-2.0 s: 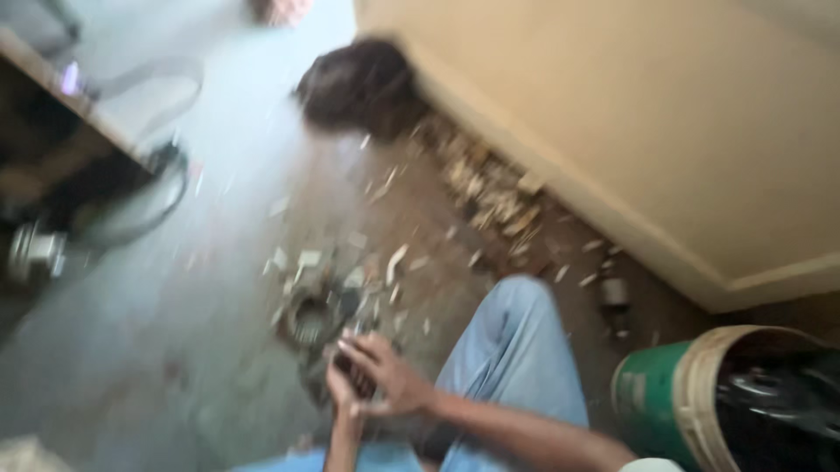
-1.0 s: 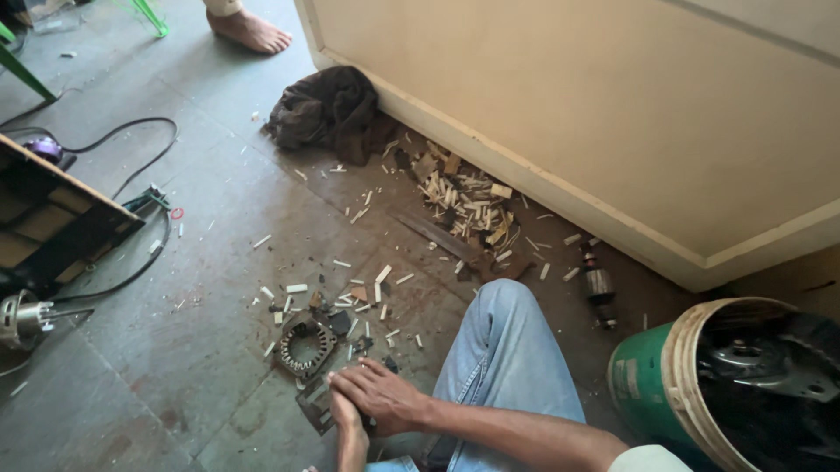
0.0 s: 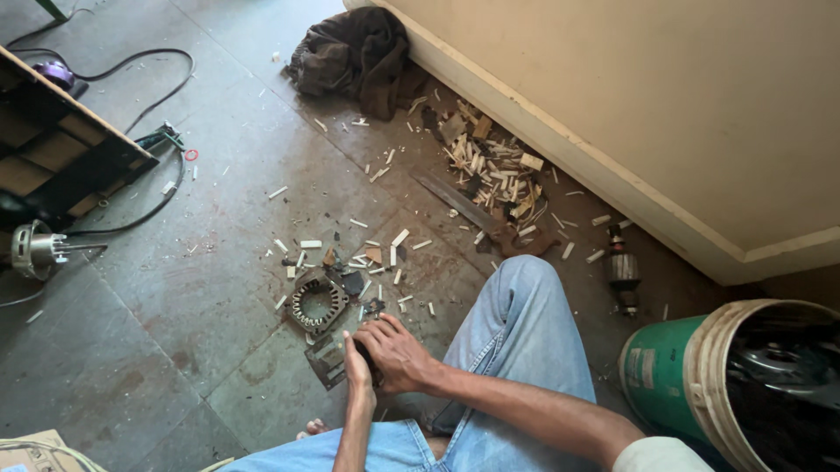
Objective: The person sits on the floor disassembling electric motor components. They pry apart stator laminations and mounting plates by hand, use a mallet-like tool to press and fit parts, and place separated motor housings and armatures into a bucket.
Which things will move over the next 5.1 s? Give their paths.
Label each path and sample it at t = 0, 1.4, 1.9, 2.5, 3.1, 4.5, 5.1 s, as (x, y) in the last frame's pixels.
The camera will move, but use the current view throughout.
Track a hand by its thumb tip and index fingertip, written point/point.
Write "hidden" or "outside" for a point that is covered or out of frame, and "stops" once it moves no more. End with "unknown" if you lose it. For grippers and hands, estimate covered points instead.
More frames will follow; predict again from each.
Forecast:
stack of dark metal laminations: (369, 362) (402, 350) (409, 331) (432, 335) (449, 348) (469, 360) (465, 350)
left hand: (344, 334)/(372, 332) (371, 322)/(402, 321) (372, 306)/(405, 324) (399, 307)/(431, 324) (414, 321)/(445, 340) (434, 328)/(467, 335) (430, 318)/(461, 335)
right hand: (379, 387)/(355, 334) (416, 368)/(391, 324) (418, 358)/(401, 303) (446, 360)/(424, 307) (462, 383)/(443, 321) (484, 401)/(464, 331) (481, 389)/(461, 321)

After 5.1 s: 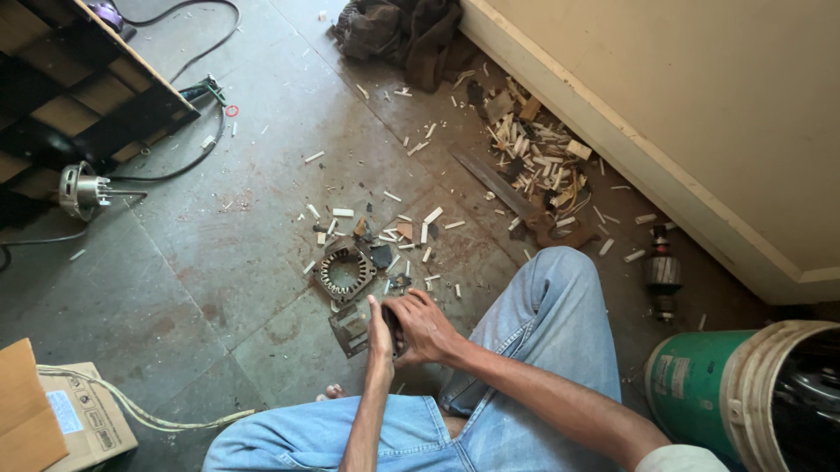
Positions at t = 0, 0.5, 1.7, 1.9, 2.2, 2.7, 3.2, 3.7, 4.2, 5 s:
stack of dark metal laminations: (392, 330) (391, 320) (383, 300) (383, 298) (381, 293) (379, 285) (375, 278) (374, 272) (374, 268) (376, 261)
left hand: (369, 298)/(399, 317) (367, 290)/(397, 310) (361, 273)/(389, 295) (361, 271)/(388, 291) (358, 266)/(388, 287) (357, 260)/(386, 281) (355, 253)/(382, 274) (353, 248)/(381, 270) (354, 243)/(380, 266) (355, 236)/(381, 259)
right hand: (394, 368)/(385, 302) (394, 357)/(382, 293) (384, 335)/(376, 272) (384, 334)/(375, 269) (382, 327)/(372, 264) (379, 318)/(369, 257) (374, 308)/(365, 249) (372, 302)/(364, 241) (375, 297)/(364, 236) (375, 289)/(366, 229)

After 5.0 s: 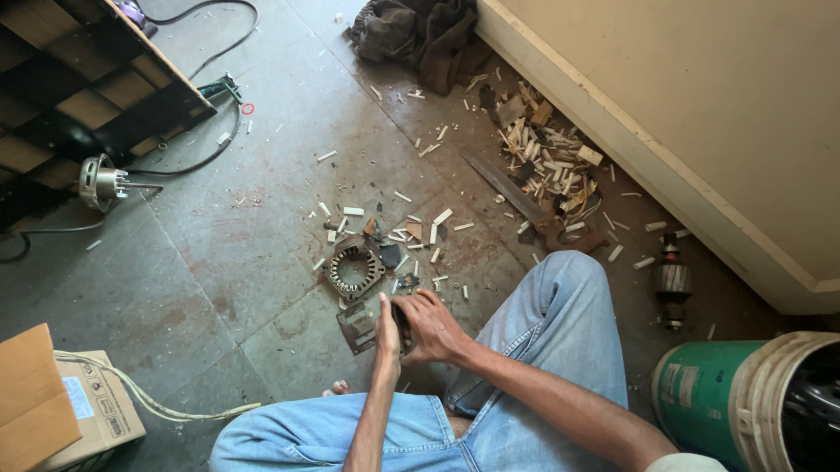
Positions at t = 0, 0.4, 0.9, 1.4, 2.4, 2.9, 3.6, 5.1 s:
stack of dark metal laminations: (402, 328) (403, 324) (401, 322) (400, 318) (401, 311) (401, 309) (399, 307) (400, 300)
left hand: (379, 296)/(405, 319) (381, 292)/(406, 316) (375, 289)/(408, 310) (376, 284)/(403, 309) (377, 280)/(403, 305) (377, 278)/(405, 302) (374, 274)/(403, 295) (375, 270)/(401, 295)
right hand: (401, 365)/(393, 299) (403, 363)/(395, 295) (402, 356)/(389, 294) (402, 351)/(389, 288) (401, 347)/(390, 282) (403, 345)/(391, 279) (402, 338)/(390, 277) (400, 334)/(388, 271)

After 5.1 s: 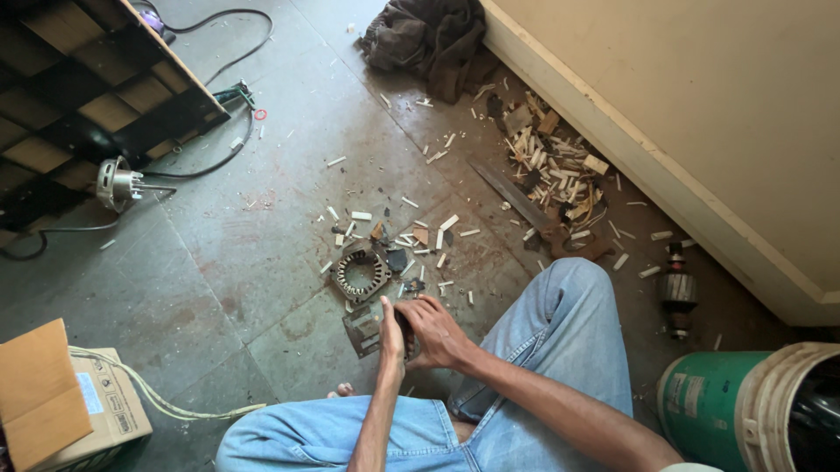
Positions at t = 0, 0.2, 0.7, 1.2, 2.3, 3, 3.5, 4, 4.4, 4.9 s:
stack of dark metal laminations: (406, 333) (405, 333) (406, 331) (406, 329) (399, 325) (397, 324) (393, 314) (395, 312) (395, 320) (398, 324)
left hand: (381, 299)/(407, 325) (381, 299)/(409, 322) (381, 297)/(407, 322) (382, 295)/(410, 320) (375, 292)/(406, 315) (372, 292)/(402, 315) (364, 292)/(399, 302) (358, 291)/(396, 295) (366, 291)/(408, 291) (369, 291)/(413, 300)
right hand: (405, 371)/(395, 306) (405, 368)/(396, 305) (406, 367)/(396, 303) (406, 367)/(397, 301) (400, 362)/(390, 298) (397, 359)/(387, 296) (395, 345)/(391, 284) (394, 342)/(392, 284) (395, 349)/(389, 289) (394, 349)/(388, 293)

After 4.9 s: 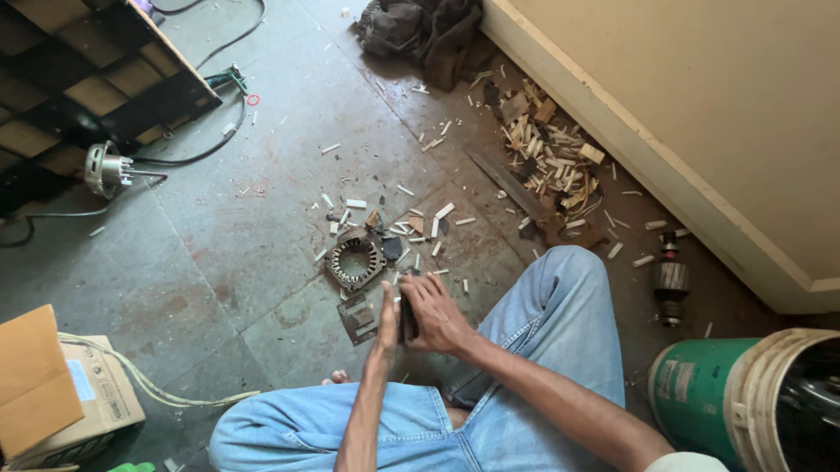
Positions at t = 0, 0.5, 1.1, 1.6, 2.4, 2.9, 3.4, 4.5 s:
stack of dark metal laminations: (407, 316) (408, 306) (409, 318) (398, 312) (376, 321) (373, 319) (368, 325) (380, 335)
left hand: (376, 282)/(420, 292) (357, 291)/(390, 288) (396, 287)/(413, 292) (393, 294)/(404, 291) (380, 307)/(380, 307) (358, 306)/(372, 311) (373, 313)/(373, 315) (389, 323)/(389, 321)
right hand: (404, 342)/(399, 285) (400, 335)/(407, 277) (404, 345)/(401, 281) (391, 305)/(384, 291) (383, 322)/(385, 336) (375, 316)/(376, 332) (372, 326)/(377, 340) (388, 374)/(383, 309)

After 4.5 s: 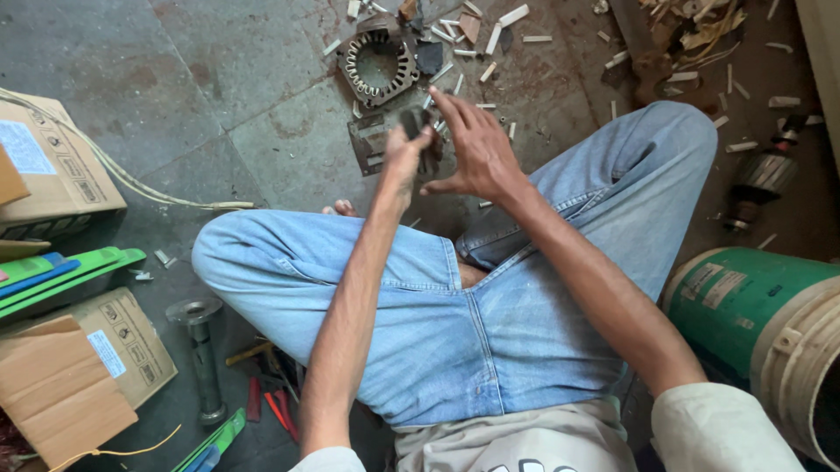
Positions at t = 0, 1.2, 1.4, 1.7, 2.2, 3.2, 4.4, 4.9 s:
stack of dark metal laminations: (420, 136) (431, 134) (499, 130) outside outside outside hidden hidden
flat slotted metal plate: (375, 143) (375, 143) (375, 143) hidden hidden hidden (387, 153) (453, 175)
left hand: (435, 122)/(435, 120) (423, 114)/(446, 104) (427, 129)/(445, 100) (364, 85)/(398, 90) (391, 100)/(413, 108) (402, 108)/(425, 116) (405, 172)/(361, 133) (446, 166)/(423, 141)
right hand: (427, 186)/(439, 94) (429, 148)/(421, 157) (513, 146)/(517, 163) outside outside outside (477, 222)/(473, 218) (463, 185)/(473, 156)

